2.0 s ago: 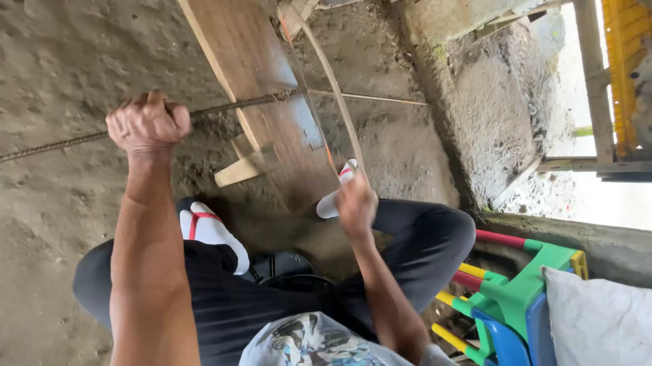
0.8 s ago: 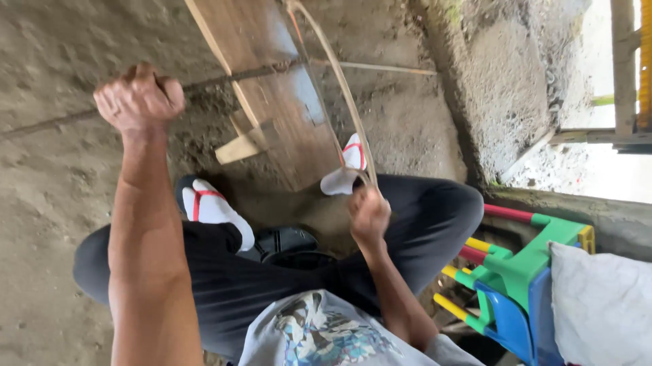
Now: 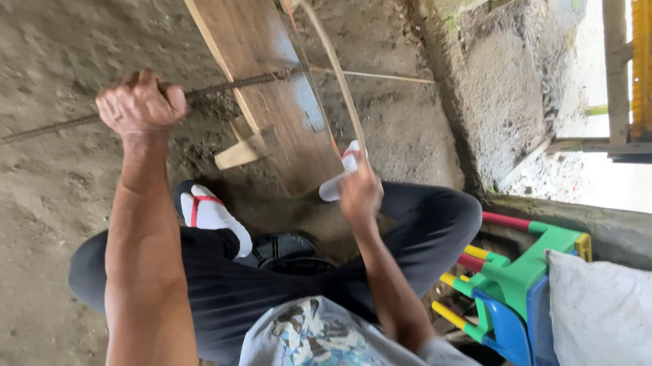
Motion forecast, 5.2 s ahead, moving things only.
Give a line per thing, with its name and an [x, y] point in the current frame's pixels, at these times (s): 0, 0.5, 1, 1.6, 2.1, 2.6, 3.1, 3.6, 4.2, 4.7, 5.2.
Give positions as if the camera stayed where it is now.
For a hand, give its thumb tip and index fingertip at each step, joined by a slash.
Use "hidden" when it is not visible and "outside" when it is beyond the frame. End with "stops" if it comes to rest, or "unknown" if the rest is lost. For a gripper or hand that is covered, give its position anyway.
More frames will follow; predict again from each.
hacksaw with bent rebar frame: [340, 81] [346, 105] [343, 117] [347, 113] [342, 100] [327, 73] [330, 59] [331, 63] [336, 49] [344, 61] [392, 53]
left hand: [157, 82]/[156, 96] [158, 85]/[154, 96] [155, 86]/[153, 96] [157, 85]/[153, 93] [153, 88]/[153, 94] [154, 89]/[154, 91] [153, 83]/[155, 93] [156, 84]/[156, 94] [151, 85]/[148, 92] [155, 81]/[155, 90] [174, 76]/[159, 81]
right hand: [350, 178]/[353, 180] [371, 203]/[370, 221] [369, 216]/[359, 233] [369, 211]/[361, 224] [365, 194]/[358, 214] [345, 157]/[340, 169] [339, 128]/[333, 142] [336, 117]/[323, 125] [335, 109]/[324, 109] [348, 107]/[332, 109] [407, 120]/[387, 140]

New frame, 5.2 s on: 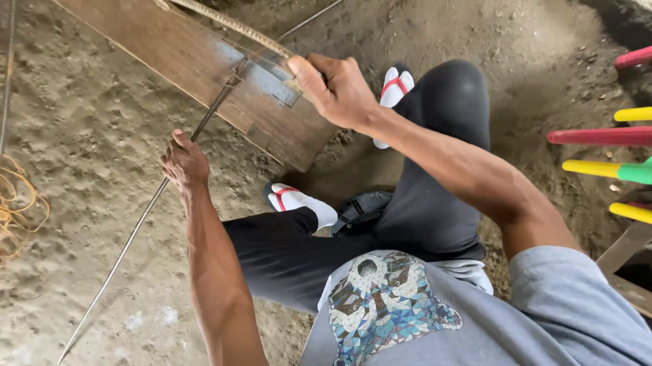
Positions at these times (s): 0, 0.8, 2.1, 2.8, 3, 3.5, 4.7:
hacksaw with bent rebar frame: [234, 25] [284, 87] [260, 68] [280, 90] [268, 66] [273, 72] [303, 83]
left hand: [177, 134]/[184, 138] [190, 136]/[184, 150] [191, 137]/[187, 151] [189, 134]/[187, 148] [189, 134]/[186, 146] [190, 133]/[185, 145] [189, 133]/[175, 142]
right hand: [297, 71]/[313, 94] [337, 140]/[332, 150] [285, 98]/[285, 106] [320, 134]/[323, 142] [299, 103]/[295, 114] [308, 111]/[306, 117] [367, 140]/[368, 153]

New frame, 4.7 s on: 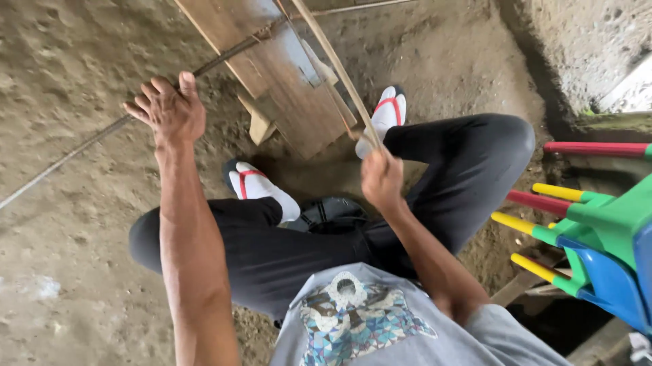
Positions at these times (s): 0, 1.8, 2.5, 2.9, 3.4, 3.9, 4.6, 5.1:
hacksaw with bent rebar frame: [334, 61] outside stops
long dark steel rebar: [202, 70] [210, 71] [212, 56] [214, 50] [222, 53] [220, 60] [219, 53] [192, 76]
left hand: [182, 67]/[150, 72] [209, 56]/[180, 73] [200, 59]/[173, 71] [201, 57]/[181, 81] [208, 60]/[182, 78] [214, 68]/[187, 86] [211, 67]/[191, 88] [202, 74]/[180, 81]
right hand: [379, 141]/[376, 154] [379, 18]/outside [403, 32]/[431, 33] [403, 48]/[438, 54] [378, 69]/[401, 86] [407, 30]/[435, 47] [388, 63]/[417, 78] [448, 26]/[467, 48]

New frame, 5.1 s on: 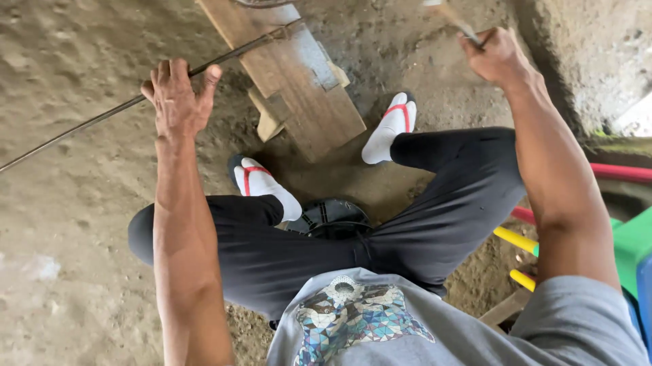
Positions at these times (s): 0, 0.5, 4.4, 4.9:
long dark steel rebar: [199, 69] [109, 118] [193, 85] [193, 85]
shorter rusty steel rebar: [469, 33] [521, 6] [561, 56] [490, 36]
left hand: [208, 69]/[186, 74] [33, 140]/[56, 141] [368, 128]/[351, 72] [369, 100]/[359, 37]
right hand: [461, 40]/[478, 63] [489, 1]/[499, 29] outside unknown

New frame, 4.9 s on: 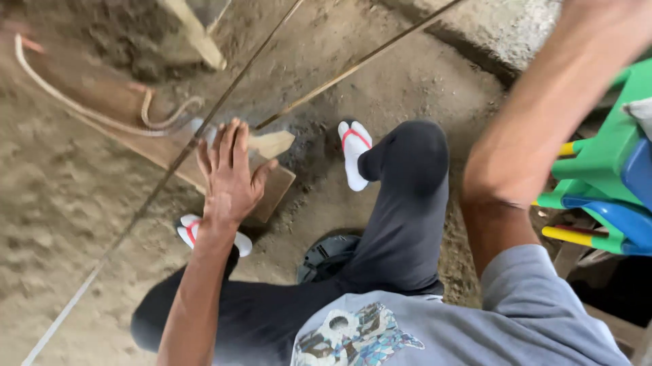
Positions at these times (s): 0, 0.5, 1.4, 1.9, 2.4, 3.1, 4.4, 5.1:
long dark steel rebar: [183, 155] [183, 155] [159, 183] [168, 156] [178, 168] [208, 135] [260, 85] [279, 75]
shorter rusty steel rebar: [358, 67] [299, 79] [298, 83] hidden hidden [313, 45] stops
left hand: [278, 162]/[245, 125] [189, 183]/[189, 190] [132, 222]/[132, 232] [159, 174]/[149, 175] [155, 191]/[153, 207] [154, 190]/[159, 207] [161, 179]/[156, 189] [162, 178]/[155, 192]

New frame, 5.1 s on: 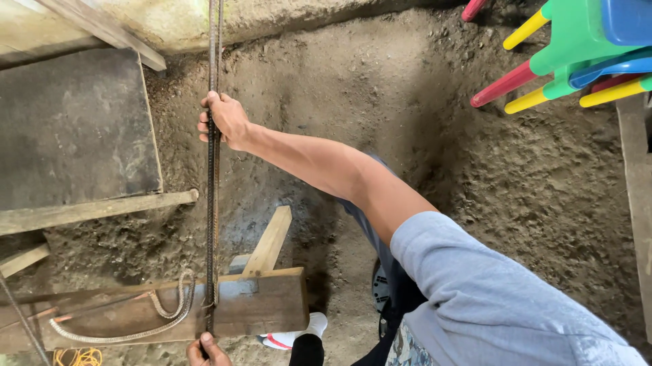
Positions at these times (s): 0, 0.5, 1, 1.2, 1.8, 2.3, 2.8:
long dark steel rebar: [211, 208] [207, 195] [212, 189] [211, 174] [214, 160] [215, 171] [216, 172]
right hand: [211, 94]/[202, 105] [201, 91]/[194, 104] [206, 104]/[204, 112] [204, 99]/[202, 113] [222, 76]/[197, 102] [219, 81]/[199, 96] [214, 83]/[205, 96]

